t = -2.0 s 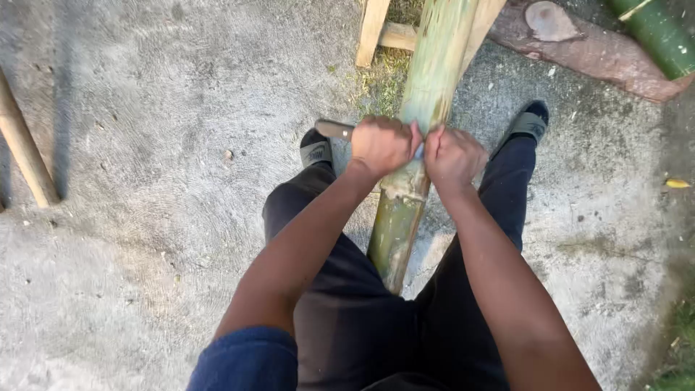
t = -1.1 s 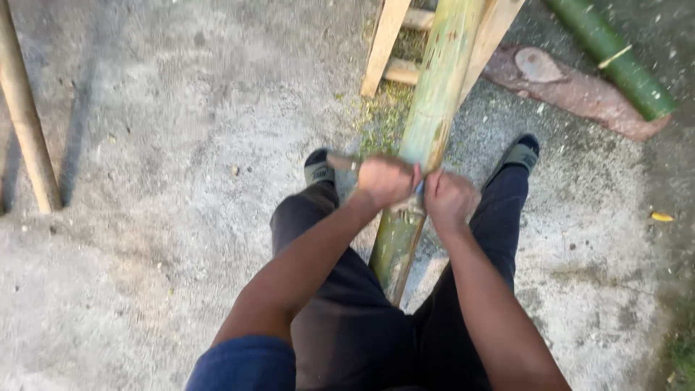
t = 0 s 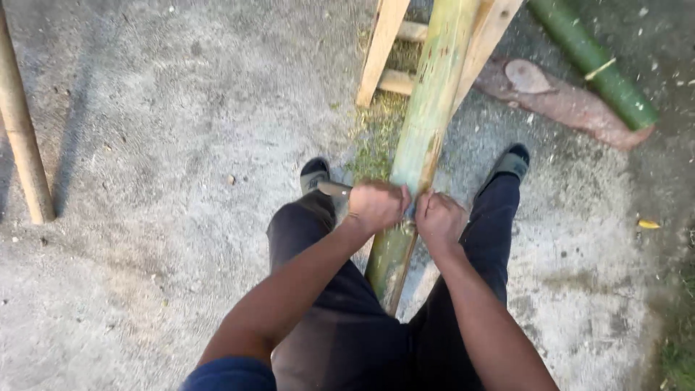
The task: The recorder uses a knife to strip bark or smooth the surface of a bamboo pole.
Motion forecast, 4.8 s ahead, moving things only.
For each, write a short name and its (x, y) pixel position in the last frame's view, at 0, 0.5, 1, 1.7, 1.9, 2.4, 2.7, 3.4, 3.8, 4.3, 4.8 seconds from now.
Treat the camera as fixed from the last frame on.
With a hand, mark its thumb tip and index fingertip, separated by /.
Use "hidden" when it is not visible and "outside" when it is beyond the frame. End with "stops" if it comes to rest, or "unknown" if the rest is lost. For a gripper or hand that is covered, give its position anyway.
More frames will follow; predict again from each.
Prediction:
knife with wooden handle: (389, 206) (394, 181) (388, 217) (439, 191) (514, 155) (501, 131) (478, 131) (478, 130) (480, 137) (478, 152) (479, 146)
thick, partly scraped green bamboo pole: (418, 144) (418, 144) (418, 144) (418, 144) (417, 140) (407, 130) (409, 129) (412, 131) (417, 132) (432, 126) (399, 148)
left hand: (406, 182)/(388, 200) (410, 168)/(394, 187) (405, 195)/(388, 209) (433, 205)/(423, 181) (422, 178)/(385, 150) (384, 148)/(370, 141) (378, 150)/(375, 146) (400, 131)/(388, 121) (415, 132)/(394, 118) (463, 143)/(461, 93) (367, 117)/(377, 132)
right hand: (424, 185)/(428, 201) (431, 172)/(431, 191) (424, 197)/(425, 213) (475, 201)/(467, 221) (505, 192)/(495, 210) (485, 168)/(483, 188) (473, 164)/(474, 183) (473, 163)/(474, 183) (474, 170)/(473, 186) (474, 185)/(472, 200) (470, 178)/(470, 196)

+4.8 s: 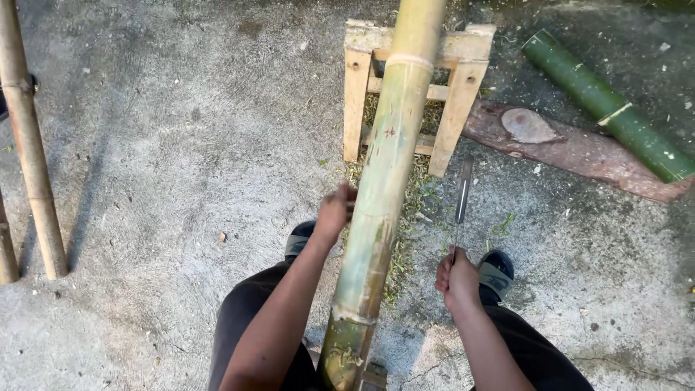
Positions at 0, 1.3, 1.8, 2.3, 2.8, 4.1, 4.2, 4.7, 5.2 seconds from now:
knife with wooden handle: (460, 213) (456, 212) (390, 173) (391, 183) (393, 184) (392, 178) (392, 190) (394, 178) (395, 174)
thick, partly scraped green bamboo pole: (377, 213) (394, 215) (373, 180) stops
left hand: (344, 181)/(358, 193) (372, 192)/(382, 203) (360, 148)/(370, 148) (369, 160)/(373, 162) (365, 163)/(369, 171) (346, 146)/(350, 167) (349, 154)/(351, 174) (351, 145)/(353, 166) (353, 142)/(355, 163)
right hand: (453, 246)/(451, 267) (473, 235)/(467, 263) (422, 157)/(430, 178) (429, 167)/(436, 188) (436, 168)/(439, 190) (434, 160)/(438, 182) (435, 176)/(439, 195) (437, 158)/(439, 177) (440, 154)/(443, 176)

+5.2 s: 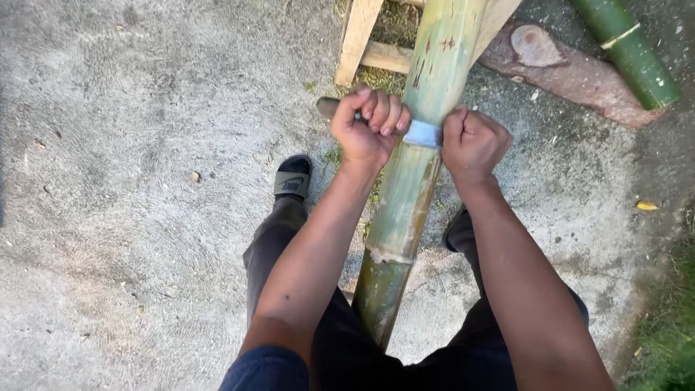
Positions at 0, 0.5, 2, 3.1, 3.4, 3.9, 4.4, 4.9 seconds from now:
knife with wooden handle: (410, 131) (402, 153) (405, 137) (399, 137) (391, 199) (404, 123) (399, 142) (401, 139)
left hand: (364, 91)/(364, 118) (359, 116)/(359, 140) (359, 99)/(360, 124) (349, 97)/(351, 122) (341, 171)/(344, 189) (355, 80)/(359, 104) (349, 106)/(351, 129) (356, 102)/(357, 126)
right hand: (460, 107)/(459, 132) (447, 133)/(443, 152) (450, 118)/(445, 141) (444, 117)/(441, 136) (433, 175)/(433, 198) (444, 93)/(442, 116) (439, 114)/(439, 138) (443, 113)/(442, 139)

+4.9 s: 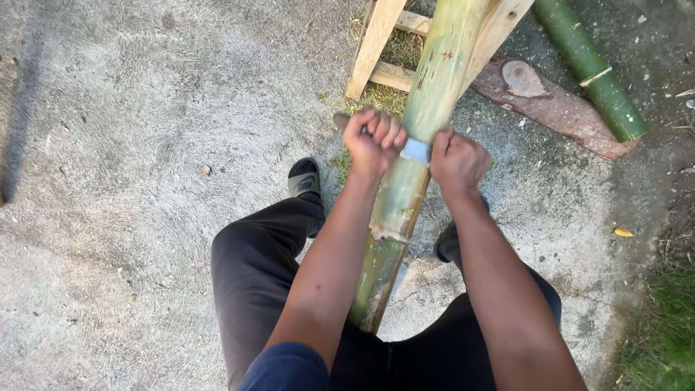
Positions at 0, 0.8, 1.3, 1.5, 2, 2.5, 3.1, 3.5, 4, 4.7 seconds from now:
knife with wooden handle: (407, 148) (404, 159) (421, 129) (418, 139) (407, 174) (401, 196) (392, 228) (411, 190) (418, 152) (409, 182)
left hand: (370, 109)/(368, 132) (366, 127)/(365, 148) (386, 89)/(383, 110) (382, 102)/(379, 123) (373, 141)/(370, 160) (367, 167)/(364, 184) (358, 199)/(356, 216) (382, 157)/(378, 176) (393, 111)/(386, 131) (385, 149)/(378, 167)
right hand: (447, 127)/(444, 151) (443, 140)/(444, 159) (460, 109)/(456, 129) (457, 117)/(454, 139) (445, 154)/(442, 168) (437, 179)/(434, 194) (426, 211)/(424, 223) (446, 174)/(441, 193) (457, 138)/(449, 154) (444, 169)/(439, 186)

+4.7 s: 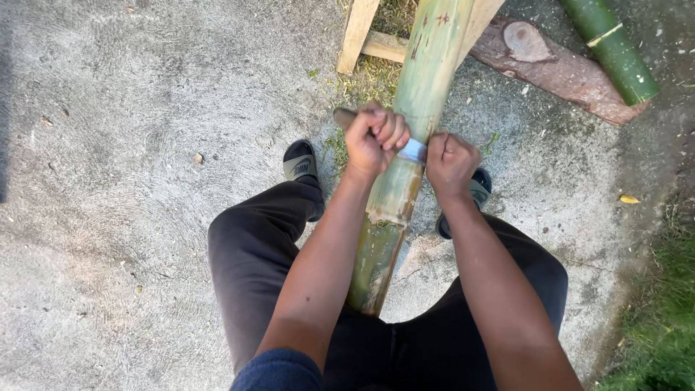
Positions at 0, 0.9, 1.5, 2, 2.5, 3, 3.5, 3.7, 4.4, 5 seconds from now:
knife with wooden handle: (406, 148) (404, 144) (409, 110) (413, 97) (396, 160) (393, 158) (396, 138) (390, 180) (392, 148) (391, 135)
left hand: (380, 113)/(374, 133) (379, 107)/(372, 129) (375, 62)/(371, 88) (378, 46)/(374, 72) (362, 126)/(359, 146) (360, 122)/(358, 145) (360, 95)/(357, 119) (354, 145)/(350, 166) (347, 110)/(349, 132) (347, 97)/(348, 120)
right hand: (443, 132)/(438, 151) (440, 129)/(433, 145) (449, 91)/(446, 113) (455, 79)/(451, 102) (433, 142)/(430, 159) (433, 139)/(430, 159) (437, 122)/(436, 142) (429, 163)/(426, 184) (431, 129)/(432, 150) (432, 115)/(434, 136)

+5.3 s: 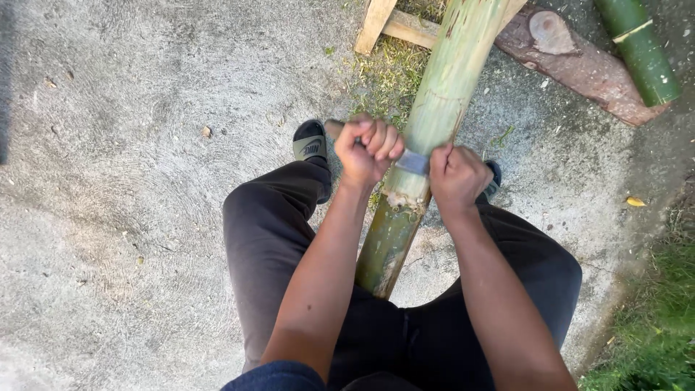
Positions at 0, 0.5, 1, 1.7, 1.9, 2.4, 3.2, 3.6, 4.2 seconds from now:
knife with wooden handle: (405, 160) (416, 135) (421, 135) (406, 162) (402, 163) (403, 165) (407, 129) (401, 177) (438, 93)
left hand: (365, 120)/(363, 143) (375, 92)/(374, 115) (384, 98)/(381, 121) (367, 129)/(364, 150) (355, 127)/(356, 149) (358, 130)/(359, 150) (352, 94)/(356, 117) (349, 144)/(352, 163) (418, 49)/(408, 74)
right hand: (446, 143)/(446, 164) (464, 118)/(461, 139) (466, 120)/(463, 140) (448, 152)/(447, 167) (444, 140)/(445, 159) (445, 154)/(444, 171) (450, 102)/(451, 118) (442, 154)/(443, 172) (486, 68)/(477, 88)

